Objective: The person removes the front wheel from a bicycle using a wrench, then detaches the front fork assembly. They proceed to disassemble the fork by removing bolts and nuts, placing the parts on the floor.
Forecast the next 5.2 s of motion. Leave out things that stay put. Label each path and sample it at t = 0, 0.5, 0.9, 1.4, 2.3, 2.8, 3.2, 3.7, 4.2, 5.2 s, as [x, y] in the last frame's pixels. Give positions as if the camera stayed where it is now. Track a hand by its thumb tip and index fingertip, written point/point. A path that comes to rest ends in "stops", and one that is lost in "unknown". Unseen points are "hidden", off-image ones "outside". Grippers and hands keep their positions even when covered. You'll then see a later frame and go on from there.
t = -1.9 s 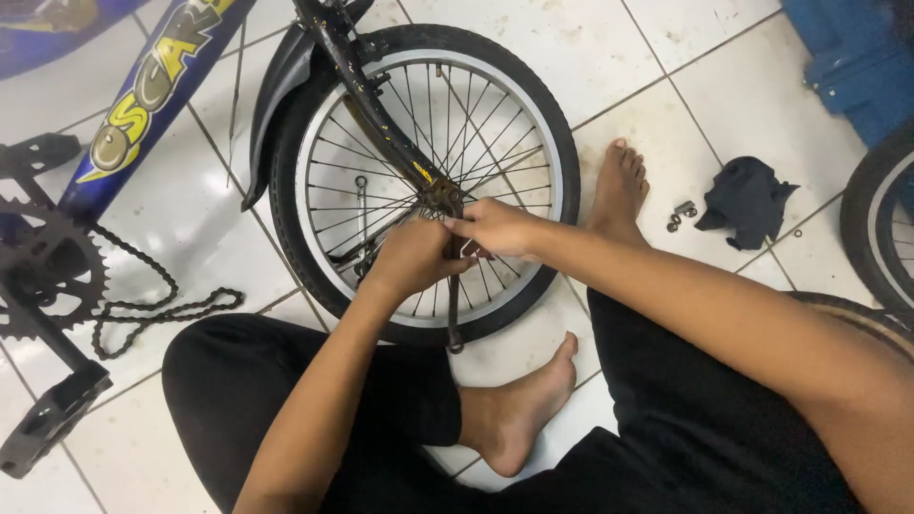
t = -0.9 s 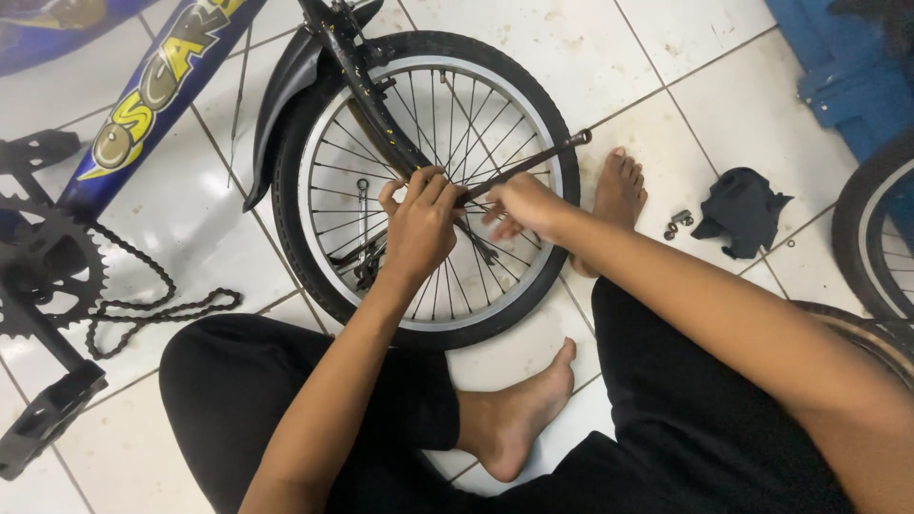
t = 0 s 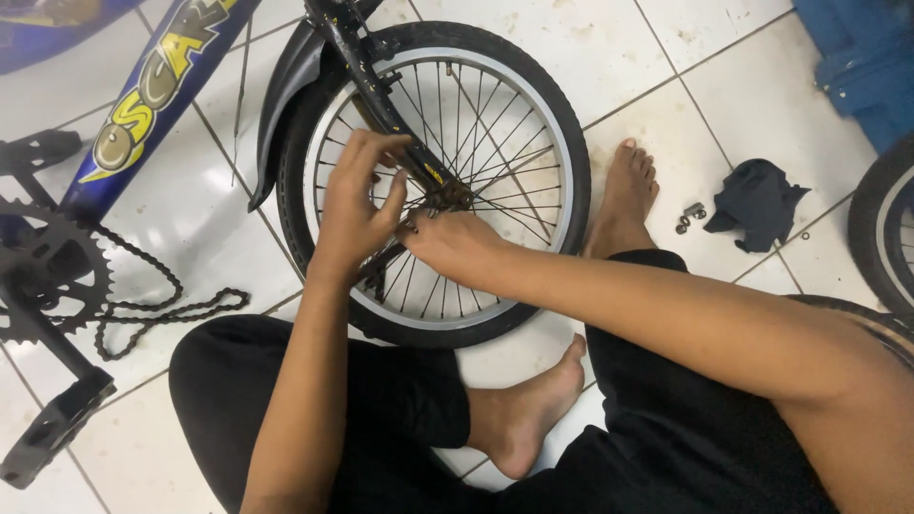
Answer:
dark offset ring wrench: [396, 248] [500, 261] [528, 192] [516, 127] [444, 283] [493, 254] [498, 264] stops
left hand: [403, 174]/[412, 139] [465, 204]/[471, 196] [470, 203]/[462, 195] [471, 201]/[462, 195] [429, 193]/[447, 166] [470, 203]/[476, 197] [470, 207]/[481, 196] [471, 206]/[477, 200] [472, 210]/[474, 196] [470, 206]/[468, 199]
right hand: [438, 235]/[417, 232] [489, 251]/[483, 251] [485, 235]/[499, 227] [482, 158]/[491, 160] [457, 262]/[451, 260] [528, 259]/[508, 246] [526, 260]/[510, 251] [521, 262]/[524, 258] [520, 261]/[527, 259] [508, 269]/[516, 253]

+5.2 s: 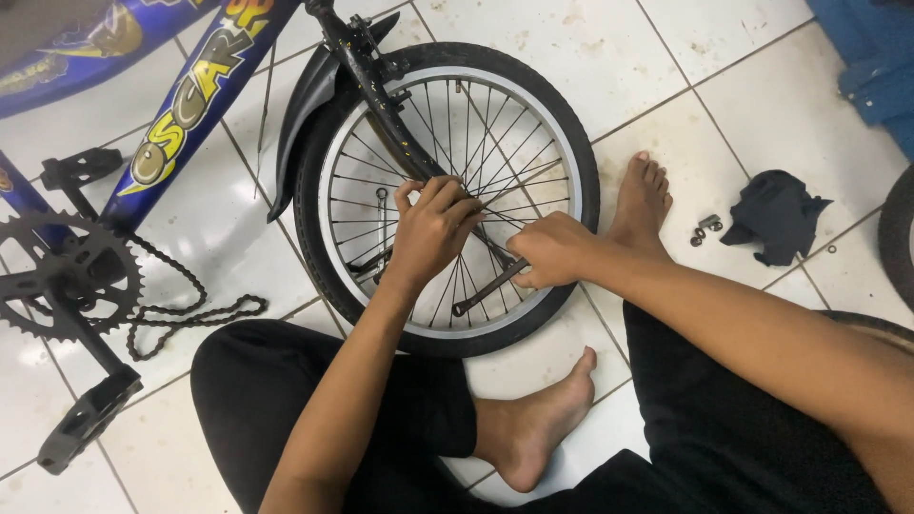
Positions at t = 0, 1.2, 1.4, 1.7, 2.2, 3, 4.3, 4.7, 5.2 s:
dark offset ring wrench: [517, 267] [519, 267] [519, 268] [518, 267] [531, 212] [495, 193] stops
left hand: [482, 212]/[480, 205] [479, 224]/[493, 209] [480, 214]/[481, 213] [483, 212]/[474, 206] [390, 166]/[407, 193] [472, 227]/[456, 228] [471, 217]/[465, 222] [475, 215]/[460, 222] [476, 221]/[463, 214]
right hand: [521, 275]/[529, 259] [507, 268]/[542, 262] [507, 269]/[544, 263] [508, 270]/[545, 261] [511, 211]/[543, 243] [494, 219]/[481, 215] [492, 223]/[484, 225] [477, 221]/[475, 223] [479, 218]/[476, 223]

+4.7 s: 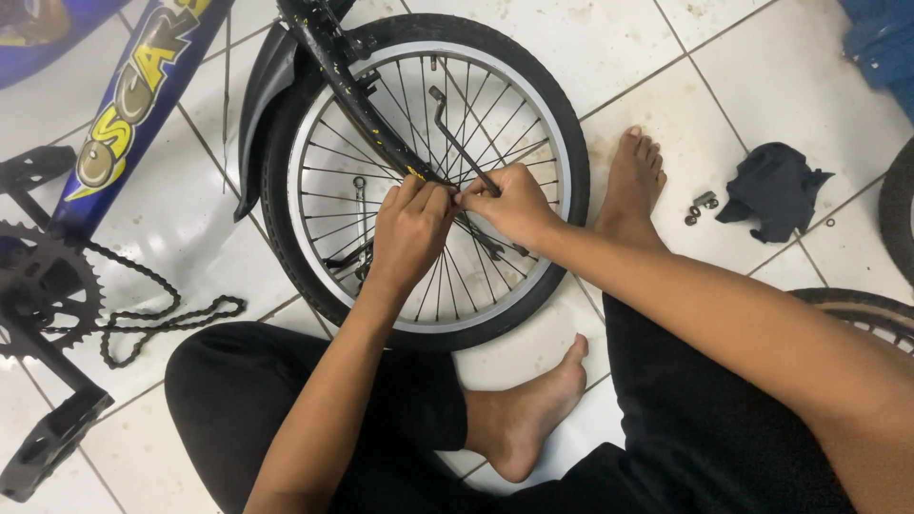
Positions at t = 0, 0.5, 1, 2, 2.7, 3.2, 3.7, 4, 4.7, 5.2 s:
dark offset ring wrench: [480, 173] [480, 170] [480, 171] [478, 172] [488, 164] [494, 160] [483, 160] [483, 155] [578, 260] [727, 493]
small metal axle nut: [453, 197] [453, 197] [455, 199] [459, 198] [431, 193] [444, 191] [460, 200] [462, 192] [564, 379] outside
left hand: [462, 195]/[446, 203] [463, 201]/[449, 194] [463, 203]/[447, 196] [466, 200]/[450, 198] [435, 192]/[443, 200] [451, 202]/[441, 163] [464, 208]/[458, 183] [464, 202]/[459, 175] [548, 347]/[554, 318] outside
right hand: [465, 201]/[463, 203] [467, 197]/[464, 203] [466, 198]/[462, 203] [466, 199]/[464, 203] [474, 196]/[474, 196] [473, 192]/[473, 189] [465, 192]/[466, 192] [465, 182]/[465, 190] [595, 295]/[578, 307] outside

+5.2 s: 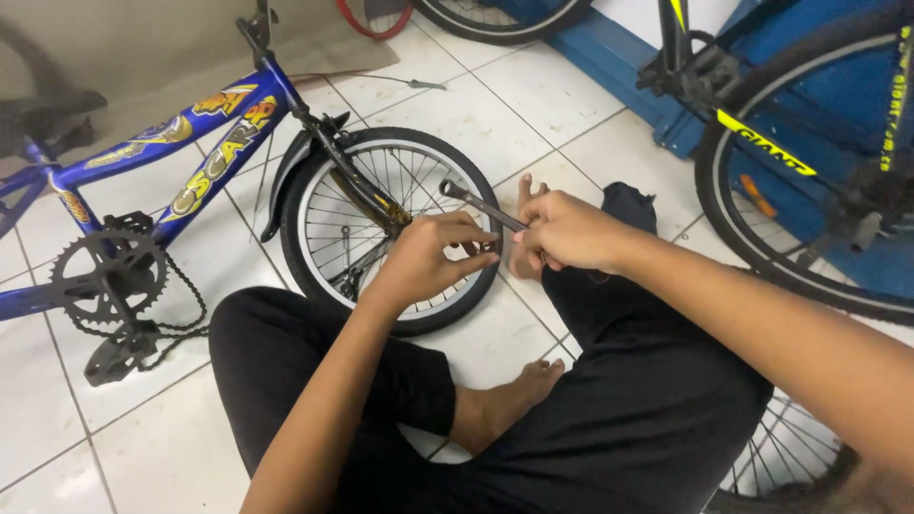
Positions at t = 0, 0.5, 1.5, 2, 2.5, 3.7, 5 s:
dark offset ring wrench: [507, 220] [549, 216] [515, 254] stops
blue Oscar bicycle with front wheel: [293, 178] [293, 178] [293, 178] [293, 178] [293, 178] [293, 178] [267, 171]
small metal axle nut: [487, 247] [514, 237] [555, 203] [559, 217] [571, 226] [581, 229] [581, 229]
left hand: [490, 261]/[496, 241] [513, 252]/[521, 235] [557, 220]/[556, 211] [566, 228]/[566, 216] [569, 242]/[560, 227] [473, 226]/[478, 199] [320, 163]/[320, 168]
right hand: [524, 240]/[517, 237] [547, 226]/[545, 231] [529, 283]/[529, 289] [560, 225]/[556, 227] [567, 236]/[569, 232] [475, 221]/[471, 226] [397, 249]/[393, 211]

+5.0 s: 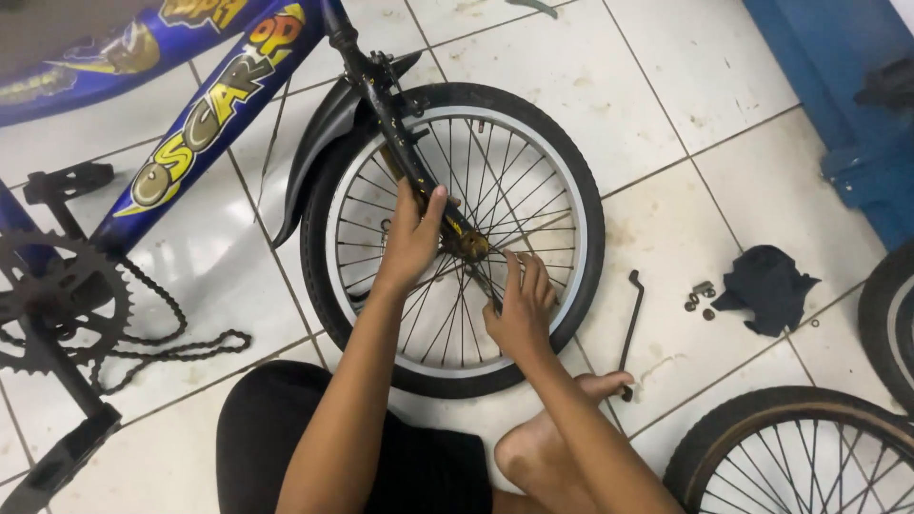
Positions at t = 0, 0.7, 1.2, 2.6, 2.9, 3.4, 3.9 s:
blue Oscar bicycle with front wheel: [350, 150] [346, 150] [347, 154] [353, 158] [341, 157] [337, 163] [341, 168]
left hand: [439, 188]/[430, 175] [425, 173]/[427, 170] [423, 168]/[424, 161] [395, 170]/[403, 187] [385, 169]/[391, 189] [387, 178]/[392, 199] [388, 180]/[389, 202]
right hand: [493, 302]/[505, 250] [499, 317]/[506, 261] [479, 321]/[503, 273] [524, 333]/[537, 306] [554, 297]/[543, 281] [480, 269]/[470, 263] [469, 282]/[466, 262]

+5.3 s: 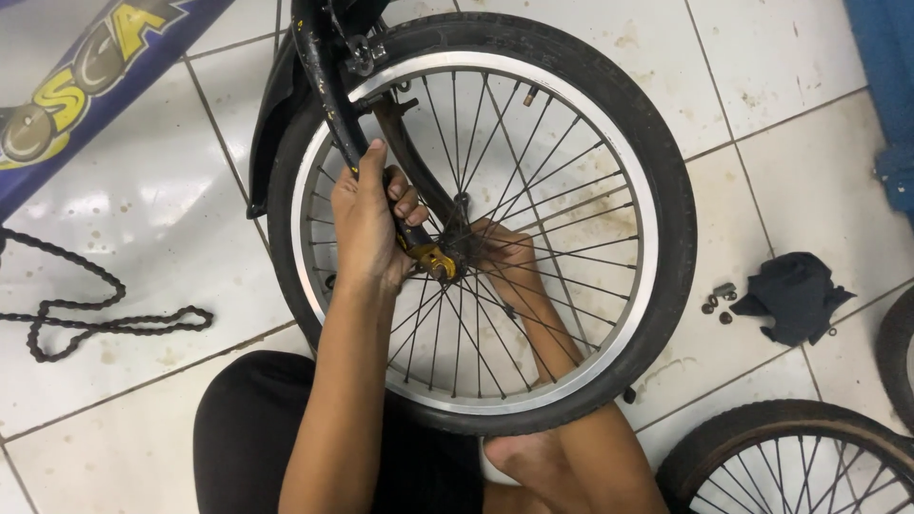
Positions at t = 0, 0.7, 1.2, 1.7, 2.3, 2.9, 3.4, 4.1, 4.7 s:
blue Oscar bicycle with front wheel: [321, 114] [314, 114] [320, 113] [336, 123] [346, 121] [461, 268] [444, 394] [264, 355] [326, 496]
left hand: [375, 142]/[377, 167] [366, 141]/[367, 168] [360, 134]/[371, 156] [354, 135]/[366, 154] [375, 136]/[374, 152] [444, 285]/[399, 136] [377, 498]/outside outside/[80, 390] outside/[314, 393]
right hand: [459, 250]/[457, 245] [460, 251]/[456, 244] [574, 398]/[571, 300] [553, 448]/[574, 393] [591, 428]/[592, 401] outside [534, 501]/[507, 436] [406, 309]/[412, 275] outside

